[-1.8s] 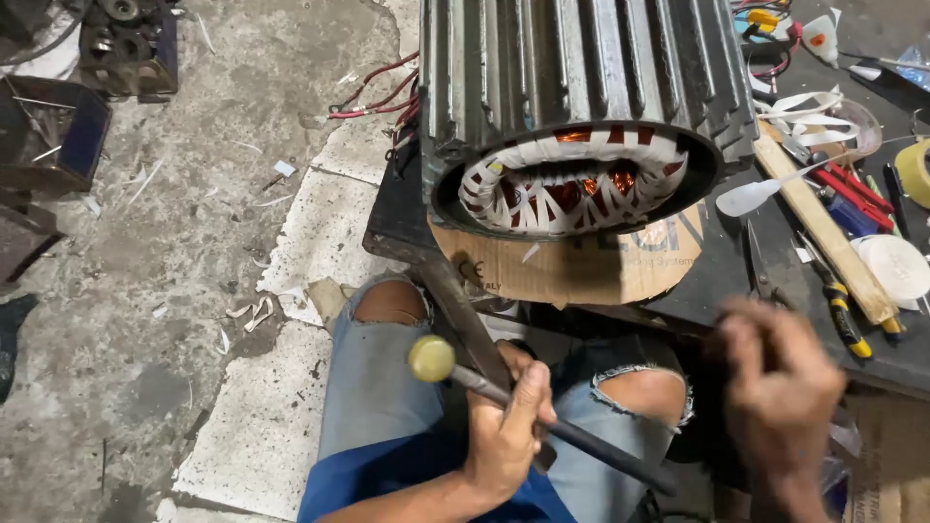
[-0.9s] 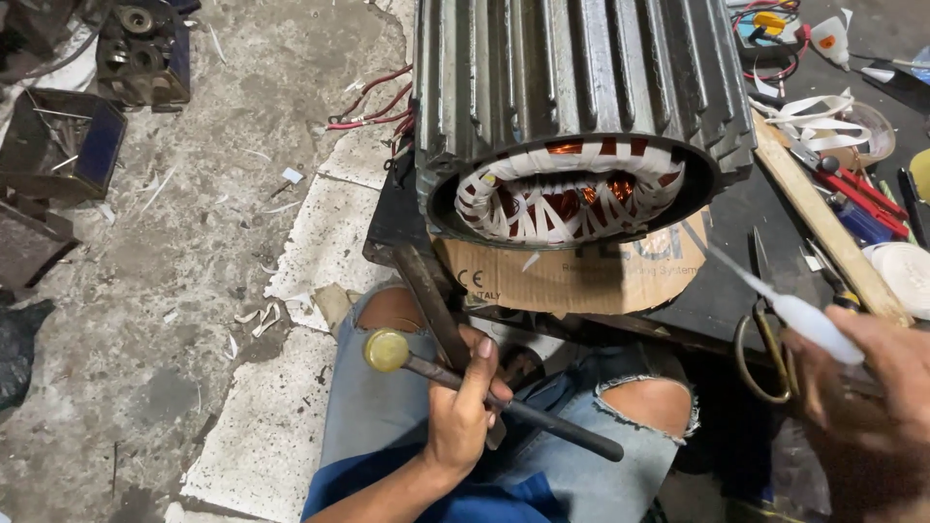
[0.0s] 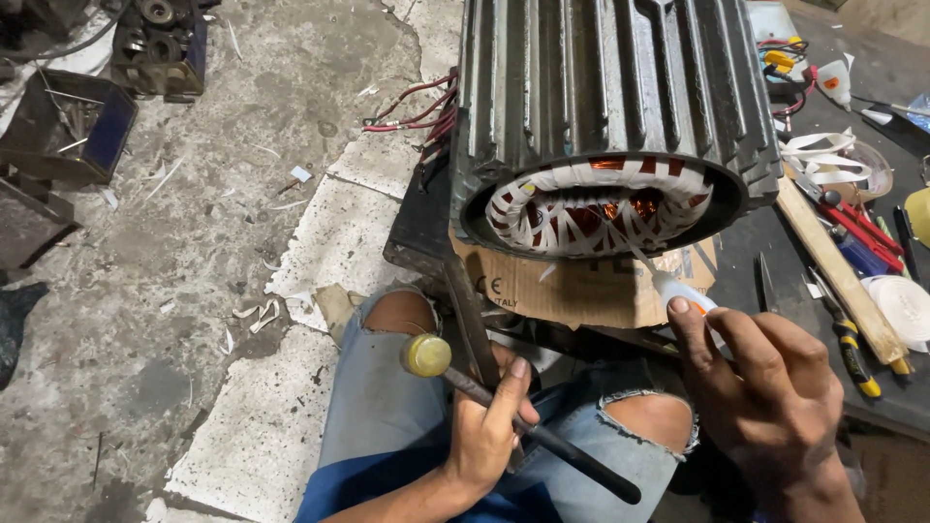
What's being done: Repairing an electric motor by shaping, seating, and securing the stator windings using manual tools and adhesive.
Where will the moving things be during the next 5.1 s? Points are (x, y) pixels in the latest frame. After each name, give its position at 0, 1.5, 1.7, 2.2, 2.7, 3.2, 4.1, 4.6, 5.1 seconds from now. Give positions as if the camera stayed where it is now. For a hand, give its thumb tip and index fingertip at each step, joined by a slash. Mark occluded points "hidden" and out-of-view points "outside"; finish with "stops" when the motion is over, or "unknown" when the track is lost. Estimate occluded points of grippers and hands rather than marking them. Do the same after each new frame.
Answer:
yellow-faced mallet with black handle: (472, 388) (473, 389) (472, 388) (474, 390) (474, 392) (474, 392) (476, 390) (509, 416) (521, 384)
flat metal bar: (477, 341) (476, 341) (475, 341) (477, 342) (478, 343) (476, 344) (479, 341) (519, 360) (545, 305)
small white glue bottle with long nozzle: (683, 298) (682, 293) (682, 294) (689, 296) (687, 295) (694, 300) (724, 342) (879, 353) (800, 223)
left hand: (517, 369)/(525, 372) (518, 368)/(525, 374) (516, 367)/(524, 368) (518, 370)/(527, 372) (518, 371)/(526, 375) (518, 371)/(526, 376) (520, 369)/(526, 374) (555, 400)/(559, 401) (564, 380)/(554, 396)
right hand: (697, 313)/(678, 306) (701, 313)/(670, 295) (698, 313)/(670, 296) (702, 311)/(680, 296) (702, 315)/(676, 299) (707, 318)/(679, 305) (722, 353)/(719, 345) (848, 356)/(858, 348) (752, 226)/(783, 219)

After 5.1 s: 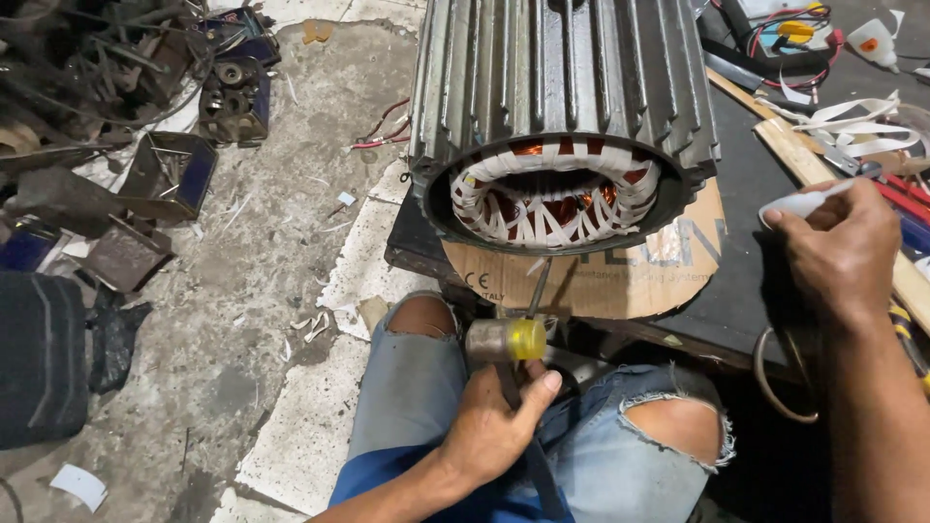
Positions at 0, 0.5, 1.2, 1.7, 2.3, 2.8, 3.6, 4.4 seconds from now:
yellow-faced mallet with black handle: (510, 385) (514, 376) (617, 370) (577, 299) (529, 287) (553, 238) (546, 227) (561, 232)
flat metal bar: (532, 308) (540, 301) (487, 367) (386, 352) (440, 369) (521, 296) (500, 284) (514, 291)
left hand: (550, 381)/(544, 397) (557, 372)/(547, 389) (481, 406)/(497, 413) (417, 374)/(417, 383) (438, 392)/(466, 395) (523, 300)/(543, 303) (496, 259)/(521, 253) (511, 266)/(539, 265)
right hand: (777, 216)/(811, 205) (816, 218)/(865, 209) (565, 441)/(574, 405) (528, 371)/(573, 320) (517, 371)/(540, 312) (547, 298)/(564, 232) (552, 277)/(554, 218) (563, 284)/(566, 228)

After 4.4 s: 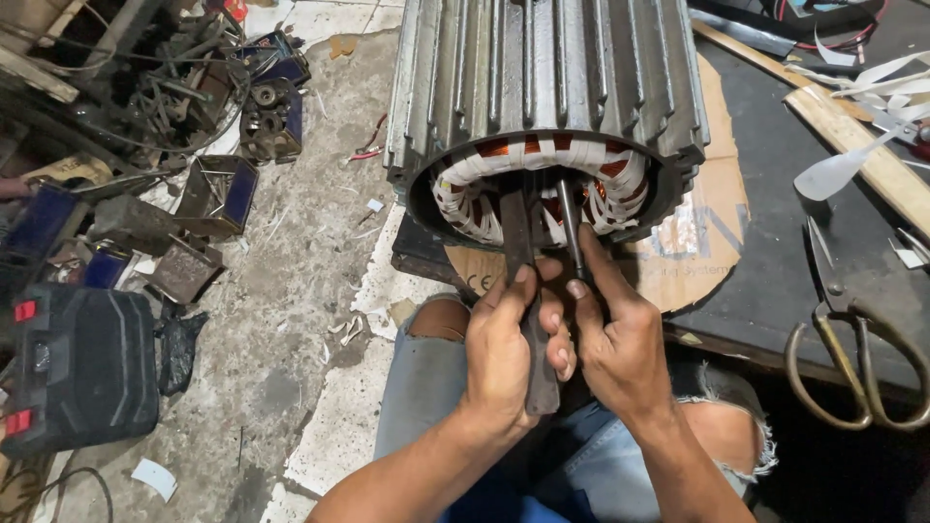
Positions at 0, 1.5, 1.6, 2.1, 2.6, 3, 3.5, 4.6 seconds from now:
yellow-faced mallet with black handle: (573, 232) (542, 228) (547, 227) (564, 228) (542, 230) (555, 228) (547, 232) (493, 370)
flat metal bar: (527, 298) (495, 292) (494, 292) (495, 292) (493, 290) (487, 291) (488, 290) (480, 340)
left hand: (522, 273)/(553, 269) (489, 261)/(521, 259) (487, 258)/(519, 255) (490, 259)/(520, 256) (488, 257)/(519, 256) (483, 255)/(513, 253) (483, 253)/(515, 254) (527, 378)/(519, 355)
right hand: (579, 288)/(578, 228) (553, 281)/(552, 227) (555, 283)/(560, 229) (562, 273)/(571, 219) (547, 294)/(548, 238) (555, 284)/(564, 227) (548, 286)/(553, 230) (551, 454)/(548, 416)

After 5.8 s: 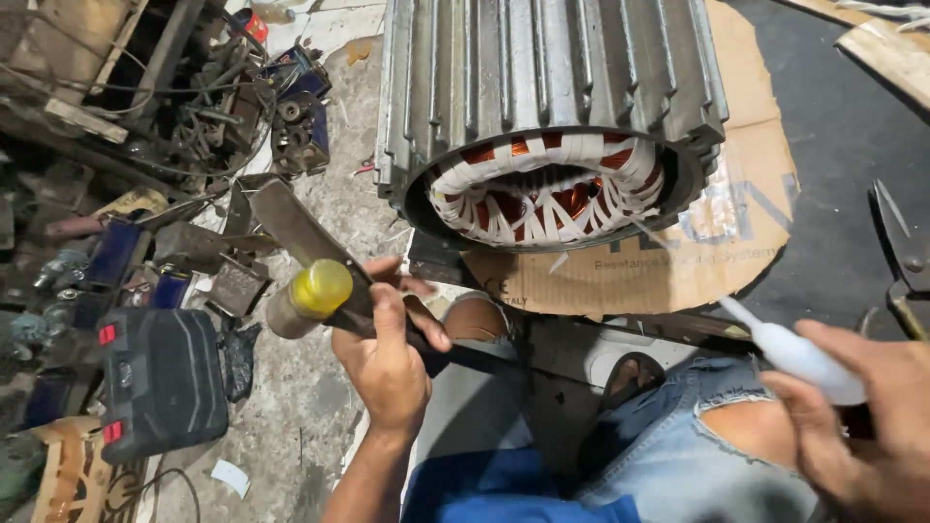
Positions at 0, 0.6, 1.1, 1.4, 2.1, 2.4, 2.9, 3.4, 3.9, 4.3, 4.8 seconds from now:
yellow-faced mallet with black handle: (371, 323) (399, 297) (390, 300) (393, 297) (397, 299) stops
flat metal bar: (327, 261) (353, 224) (348, 222) (355, 219) (359, 223) stops
small white glue bottle with long nozzle: (806, 360) (625, 275) (586, 271) (569, 271) (567, 261) (579, 259) (565, 258) (566, 259) (569, 267) (565, 265) (572, 271)
left hand: (385, 290)/(389, 260) (420, 259)/(398, 213) (418, 260)/(376, 205) (422, 257)/(388, 203) (425, 257)/(391, 205) (424, 257)/(391, 205) (424, 257)/(389, 204) (422, 262)/(393, 211) stops
right hand: (787, 379)/(822, 330) (639, 284)/(622, 258) (626, 276)/(591, 254) (625, 270)/(584, 258) (612, 271)/(576, 260) (624, 267)/(591, 258) (622, 269)/(579, 254) (618, 268)/(581, 255) (624, 272)/(588, 259) (618, 270)/(584, 259) (632, 274)/(594, 262)

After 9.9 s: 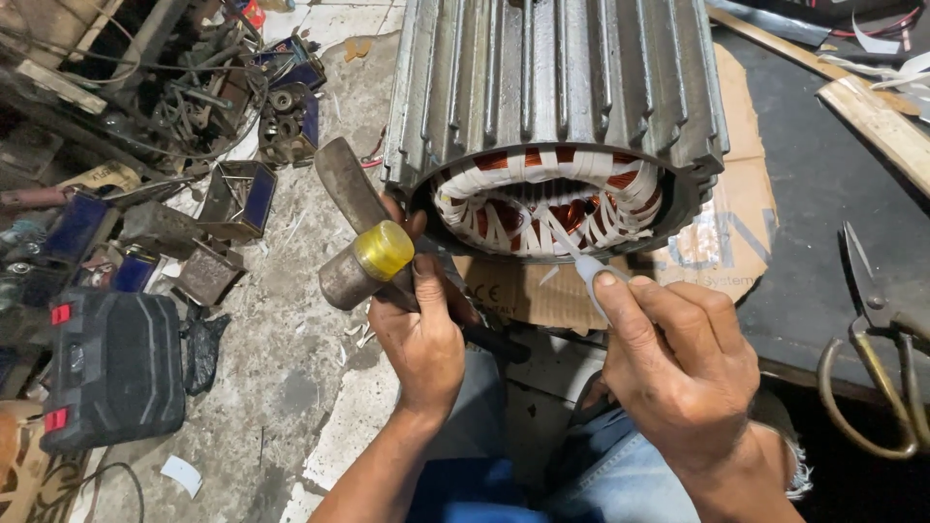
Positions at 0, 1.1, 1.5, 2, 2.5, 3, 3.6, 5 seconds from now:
yellow-faced mallet with black handle: (397, 298) (492, 398) (793, 358) (885, 279) (893, 276) outside (854, 273) hidden
flat metal bar: (366, 219) (485, 318) (815, 312) (899, 205) outside outside (887, 197) hidden
small white glue bottle with long nozzle: (597, 280) outside outside outside stops
left hand: (431, 257)/(395, 201) (525, 372)/(534, 332) (833, 379)/(818, 322) (926, 261)/(887, 171) outside/(929, 150) outside (430, 285)/(396, 250) (549, 205)/(495, 110)
right hand: (635, 294)/(603, 274) outside outside outside outside (873, 382)/(908, 342) (890, 311)/outside (618, 180)/(660, 74)

